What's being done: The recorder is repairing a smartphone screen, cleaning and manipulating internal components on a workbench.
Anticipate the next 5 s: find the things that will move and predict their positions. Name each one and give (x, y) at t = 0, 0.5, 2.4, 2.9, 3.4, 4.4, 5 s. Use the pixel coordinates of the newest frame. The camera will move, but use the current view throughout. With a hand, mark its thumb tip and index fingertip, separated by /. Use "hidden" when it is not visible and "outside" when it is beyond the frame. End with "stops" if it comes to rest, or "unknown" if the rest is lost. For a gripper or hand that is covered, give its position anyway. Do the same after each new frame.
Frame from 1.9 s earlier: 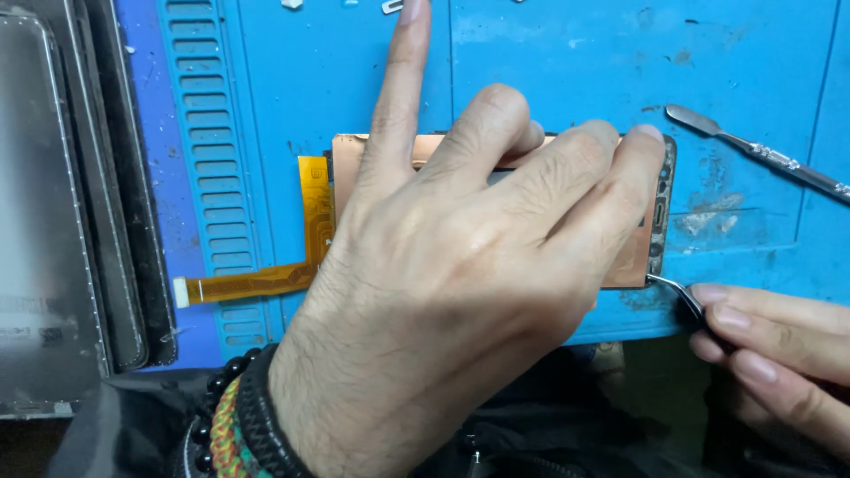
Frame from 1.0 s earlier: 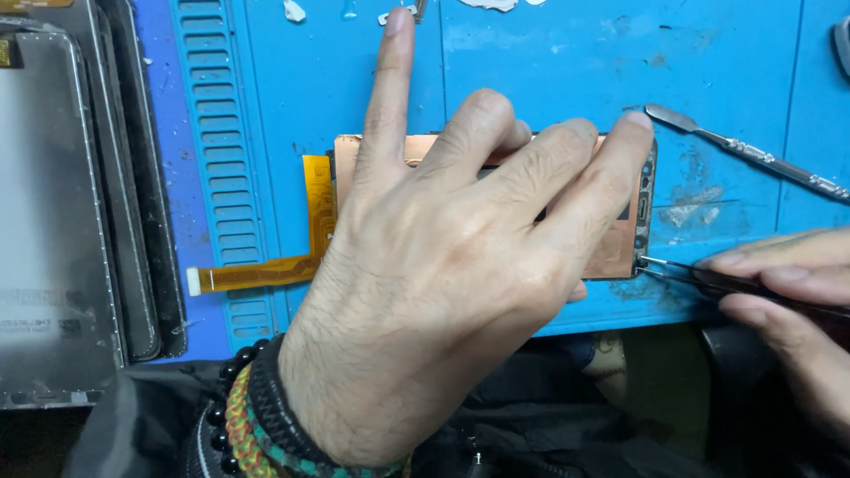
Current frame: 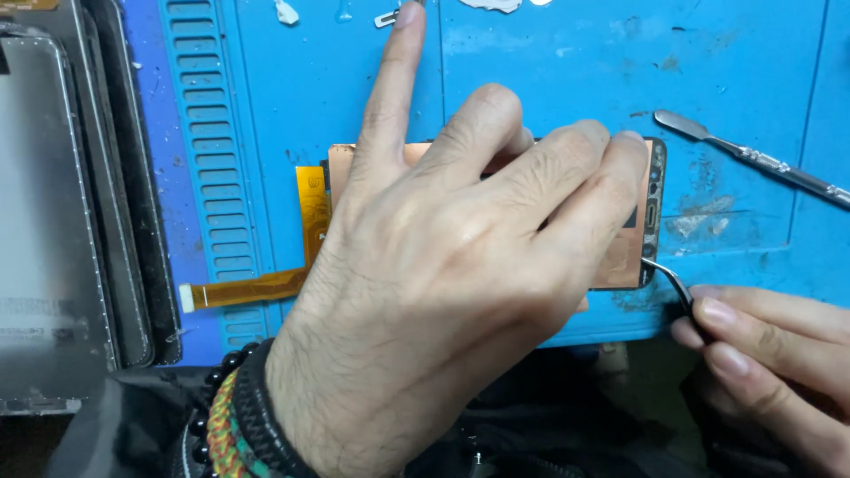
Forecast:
black curved tweezers: (704, 329) (804, 281) hidden (804, 305) (738, 290) (754, 241) outside
copper-backed phone screen with orange flex cable: (494, 215) (498, 221) (494, 223) (505, 223) (498, 230) (504, 237) (508, 228)
small black adhesive scrap: (644, 278) (644, 278) (644, 278) (644, 278) (653, 271) (671, 230) hidden
left hand: (567, 155)/(610, 150) (592, 239)/(619, 131) (573, 281)/(614, 134) (602, 284)/(637, 130) (637, 217)/(620, 161) (657, 208)/(631, 190) (651, 299)/(633, 185)
right hand: (736, 367)/(700, 298) (800, 286)/(820, 264) outside/(803, 199) (741, 289)/(721, 206) (698, 278)/(660, 251) (684, 210)/(693, 205) (803, 216)/(782, 180)

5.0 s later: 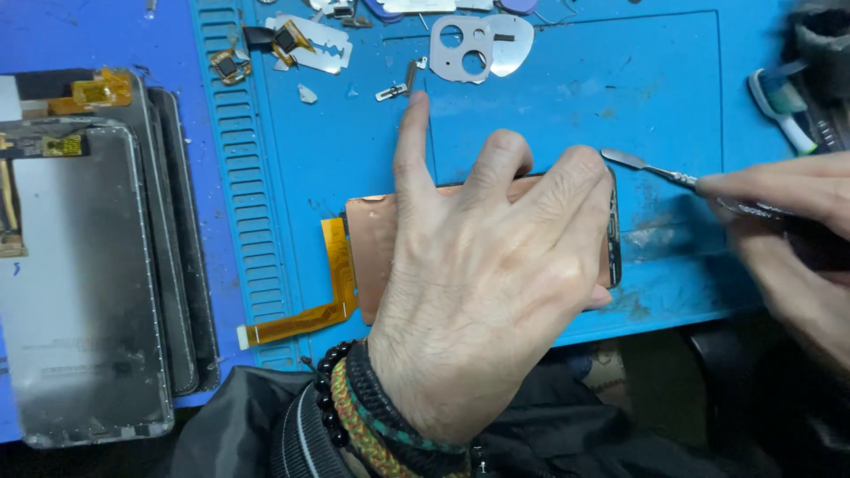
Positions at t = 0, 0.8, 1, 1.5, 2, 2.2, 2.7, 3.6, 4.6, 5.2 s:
black curved tweezers: (790, 223) (810, 191) (762, 207) (760, 246) (816, 284) (755, 243) (730, 239) (727, 225) (632, 317) (616, 322)
copper-backed phone screen with orange flex cable: (485, 242) (488, 236) (496, 240) (488, 246) (478, 252) (477, 256) (483, 261) (480, 264) (476, 257) (472, 259)
left hand: (611, 288)/(573, 195) (619, 249)/(613, 191) (599, 276)/(573, 235) (557, 227)/(597, 189) (604, 231)/(625, 149) (609, 217)/(651, 135) (590, 212)/(626, 144) (592, 225)/(611, 169) (587, 214)/(628, 121) (588, 201)/(622, 131)
right hand: (727, 207)/(707, 180) (735, 179)/(725, 139) (745, 206)/(689, 143) (718, 244)/(689, 161) (775, 328)/(729, 262) (749, 243)/(787, 210) (684, 250)/(741, 216) (685, 221)/(696, 222) (671, 297)/(606, 248) (640, 276)/(595, 241)

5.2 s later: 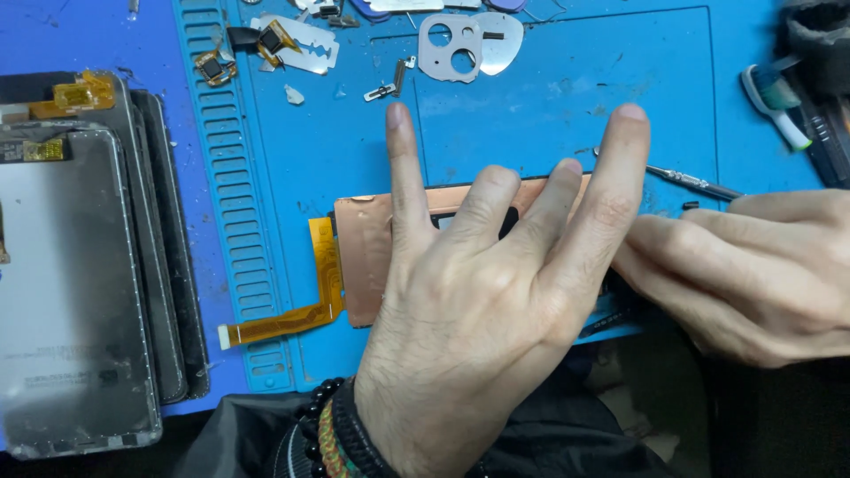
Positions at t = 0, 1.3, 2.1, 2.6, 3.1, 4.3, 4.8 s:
black curved tweezers: (622, 315) (640, 304) (734, 202) (763, 226) (756, 258) (719, 233) (696, 272)
left hand: (595, 187)/(635, 111) (592, 191)/(609, 127) (604, 252)/(631, 115) (560, 207)/(632, 110) (564, 179)/(615, 107) (570, 181)/(607, 112) (568, 176)/(603, 111)
right hand: (648, 267)/(600, 231) (643, 250)/(587, 220) (756, 209)/(736, 160) (753, 229)/(745, 194) (739, 274)/(728, 259) (730, 229)/(694, 219) (692, 273)/(663, 256)

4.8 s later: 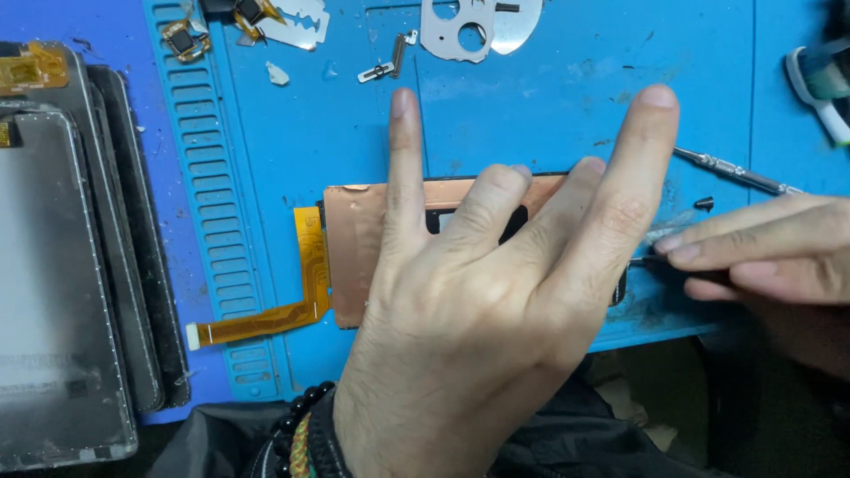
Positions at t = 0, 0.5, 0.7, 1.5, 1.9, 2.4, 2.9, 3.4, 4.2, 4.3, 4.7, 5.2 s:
black curved tweezers: (724, 276) (722, 262) (753, 265) (750, 280) (735, 278) (737, 283) (735, 288) (743, 298) (731, 302) stops
copper-backed phone screen with orange flex cable: (477, 247) (484, 255) (488, 258) (479, 256) (478, 257) (481, 260) stops
left hand: (608, 171)/(663, 95) (607, 191)/(663, 113) (605, 199)/(663, 114) (617, 190)/(653, 123) (609, 180)/(649, 119) (605, 201)/(644, 127) (613, 198)/(654, 128) (615, 271)/(651, 116) (586, 195)/(654, 115) (589, 194)/(656, 116) (598, 196)/(654, 113) (591, 195)/(650, 118)
right hand: (718, 277)/(689, 256) (745, 281)/(684, 244) (727, 272)/(696, 241) (739, 277)/(716, 254) (710, 279)/(711, 264) (709, 278)/(703, 262) (690, 284)/(697, 273) (688, 278)/(691, 299) (698, 301)/(728, 296) (696, 300)/(719, 300) (696, 289)/(719, 298) (698, 293)/(728, 294)

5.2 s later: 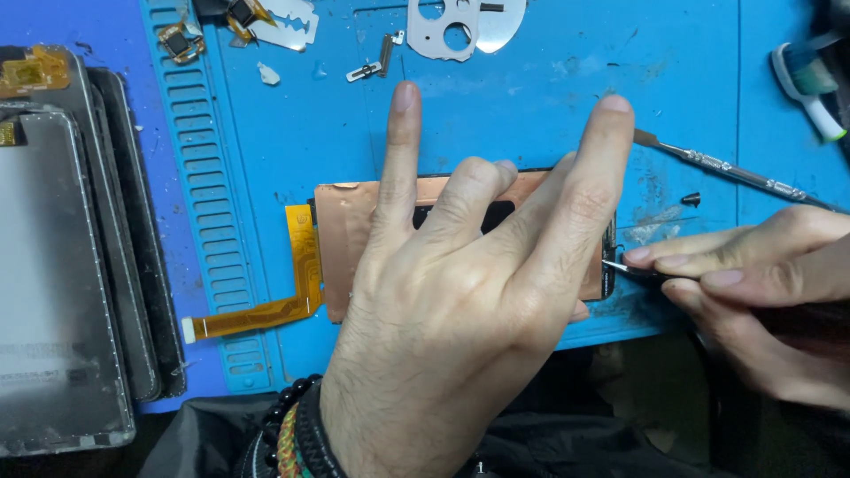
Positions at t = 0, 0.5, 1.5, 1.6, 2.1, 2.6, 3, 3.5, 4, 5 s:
black curved tweezers: (711, 284) (717, 283) (719, 279) (718, 280) (713, 280) (714, 276) (702, 285) (754, 235) (744, 263) (759, 237)
thin black adhesive strip: (619, 250) (620, 248) (618, 247) (615, 247) (612, 250) (613, 248) (617, 243) (638, 219) (627, 248) (643, 231)
left hand: (564, 179)/(614, 102) (566, 184)/(612, 103) (574, 179)/(612, 102) (577, 181)/(610, 104) (567, 181)/(612, 106) (579, 185)/(613, 117) (574, 188)/(616, 120) (562, 210)/(618, 119) (583, 266)/(621, 122) (571, 203)/(612, 157)
right hand: (680, 279)/(707, 278) (672, 269)/(692, 278) (671, 256)/(658, 263) (670, 259)/(643, 258) (684, 269)/(674, 255) (670, 263)/(662, 254) (700, 290)/(655, 261) (733, 222)/(716, 213) (695, 266)/(675, 240) (747, 250)/(757, 242)

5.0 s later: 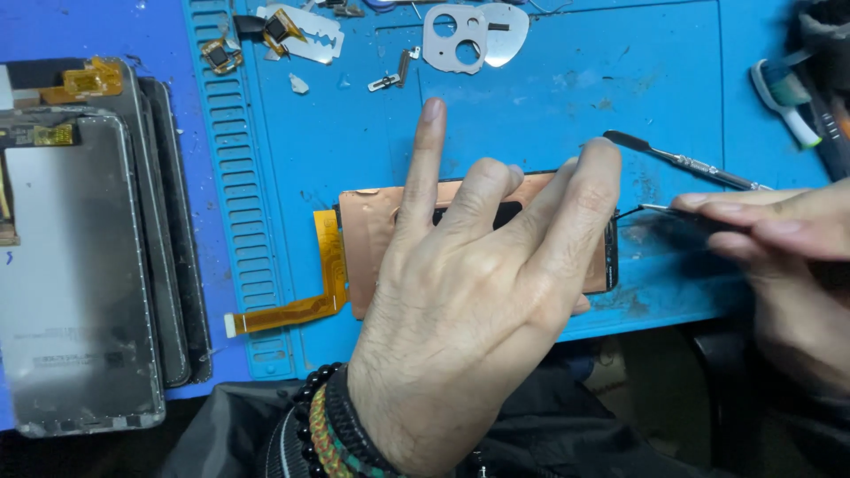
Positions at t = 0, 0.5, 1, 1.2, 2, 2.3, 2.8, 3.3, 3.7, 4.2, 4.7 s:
black curved tweezers: (744, 232) (771, 217) (709, 215) (700, 212) (669, 186) (659, 188) (754, 214) (666, 235) (659, 224) (661, 186) (800, 157)
thin black adhesive strip: (628, 212) (623, 215) (618, 210) (620, 204) (616, 179) (618, 168) (620, 190) (608, 200) (605, 188) (603, 163) (615, 171)
left hand: (565, 192)/(598, 148) (570, 199)/(601, 139) (564, 173)/(574, 183) (561, 171)/(572, 181) (585, 276)/(578, 172) (591, 303)/(594, 159) (592, 282)/(580, 175) (586, 252)/(568, 183) (564, 227)/(568, 166) (586, 296)/(572, 170) (580, 299)/(574, 152)
right hand: (734, 246)/(742, 236) (695, 232)/(672, 166) (651, 206)/(641, 190) (650, 175)/(642, 179) (635, 152)/(656, 139) (636, 145)/(645, 138) (676, 230)/(657, 153) (668, 230)/(620, 189) (638, 198)/(609, 166) (632, 132)/(646, 124) (732, 151)/(708, 103)

